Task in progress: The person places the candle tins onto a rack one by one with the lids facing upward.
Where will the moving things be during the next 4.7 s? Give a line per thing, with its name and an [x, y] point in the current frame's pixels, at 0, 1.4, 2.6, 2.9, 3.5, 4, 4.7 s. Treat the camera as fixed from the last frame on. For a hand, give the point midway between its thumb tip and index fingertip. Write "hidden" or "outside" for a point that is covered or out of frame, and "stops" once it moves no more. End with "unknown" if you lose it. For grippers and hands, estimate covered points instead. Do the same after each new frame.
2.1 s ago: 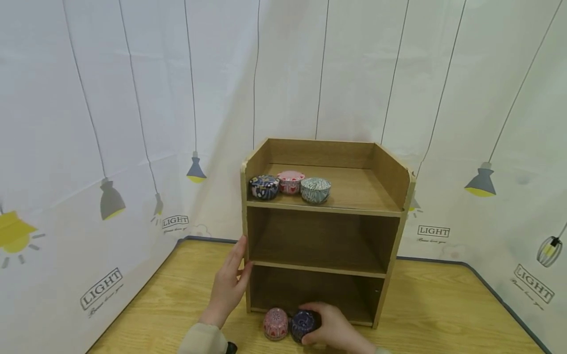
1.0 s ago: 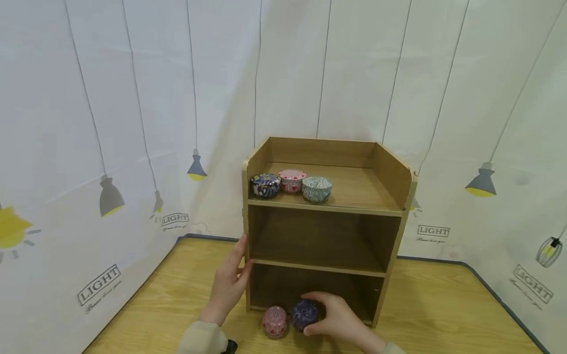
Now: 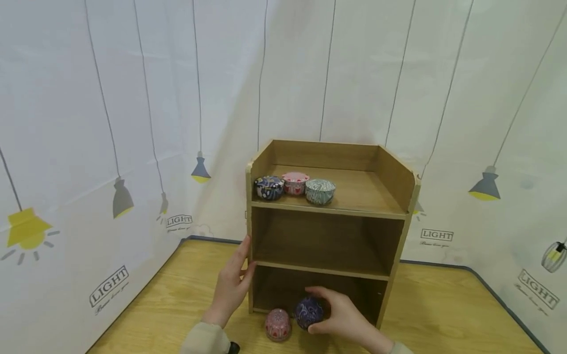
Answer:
purple patterned candle tin: [309, 313] [308, 302] [310, 297] [313, 295] [317, 290] [318, 286] [320, 278]
right hand: [305, 301] [305, 296] [304, 289] [306, 287] [310, 283] [312, 280] [315, 272]

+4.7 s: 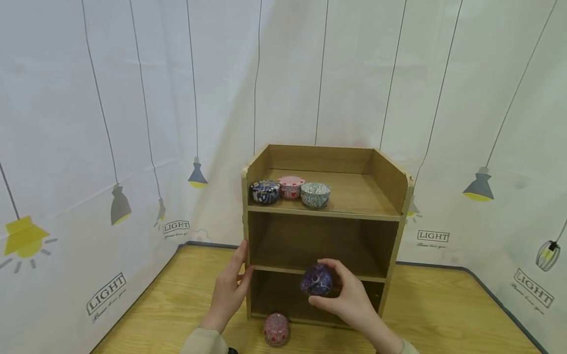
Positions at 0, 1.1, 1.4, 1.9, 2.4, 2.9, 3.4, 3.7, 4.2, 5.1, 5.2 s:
purple patterned candle tin: [317, 280] [322, 266] [324, 263] [323, 256] [326, 251] [329, 244] [333, 238] [337, 234] [342, 227] [351, 215] [352, 214]
right hand: [312, 275] [317, 260] [319, 257] [321, 253] [323, 247] [327, 241] [332, 234] [334, 231] [340, 226] [349, 213] [350, 212]

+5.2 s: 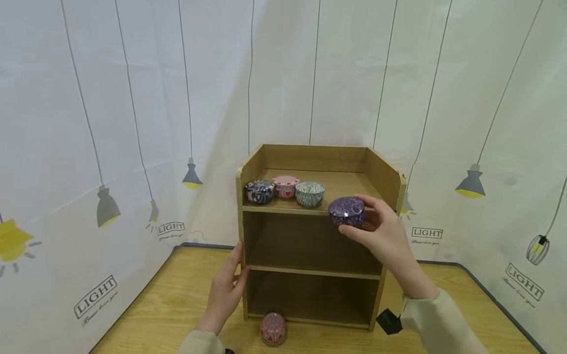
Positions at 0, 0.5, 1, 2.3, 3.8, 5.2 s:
purple patterned candle tin: [346, 212] [348, 206] [350, 199] [346, 189] [336, 188] [330, 186]
right hand: [344, 210] [346, 204] [348, 195] [344, 185] [335, 184] [330, 184]

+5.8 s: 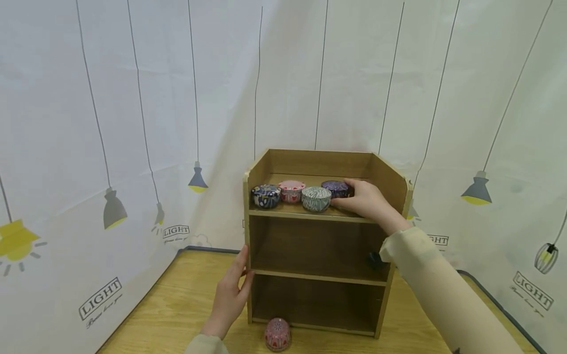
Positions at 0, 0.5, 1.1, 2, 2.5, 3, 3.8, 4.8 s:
right hand: [335, 188] [336, 192] [347, 197] [338, 240] [328, 259] [318, 276] [300, 295] [283, 310]

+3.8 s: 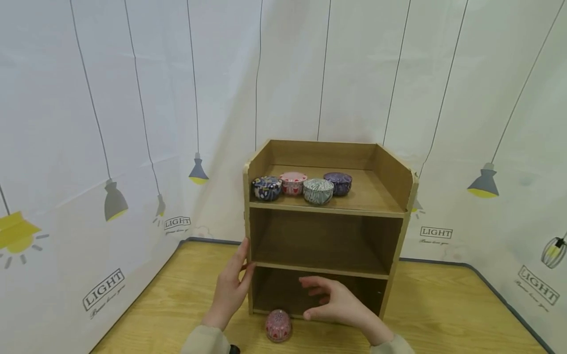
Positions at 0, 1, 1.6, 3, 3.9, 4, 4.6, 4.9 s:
pink candle tin with red hearts: [278, 325] [278, 325] [278, 326] [279, 326] [282, 320] [283, 319] [287, 314] [289, 312]
right hand: [301, 289] [284, 303] [279, 311] [278, 317] [281, 310] [282, 310] [285, 305] [287, 302]

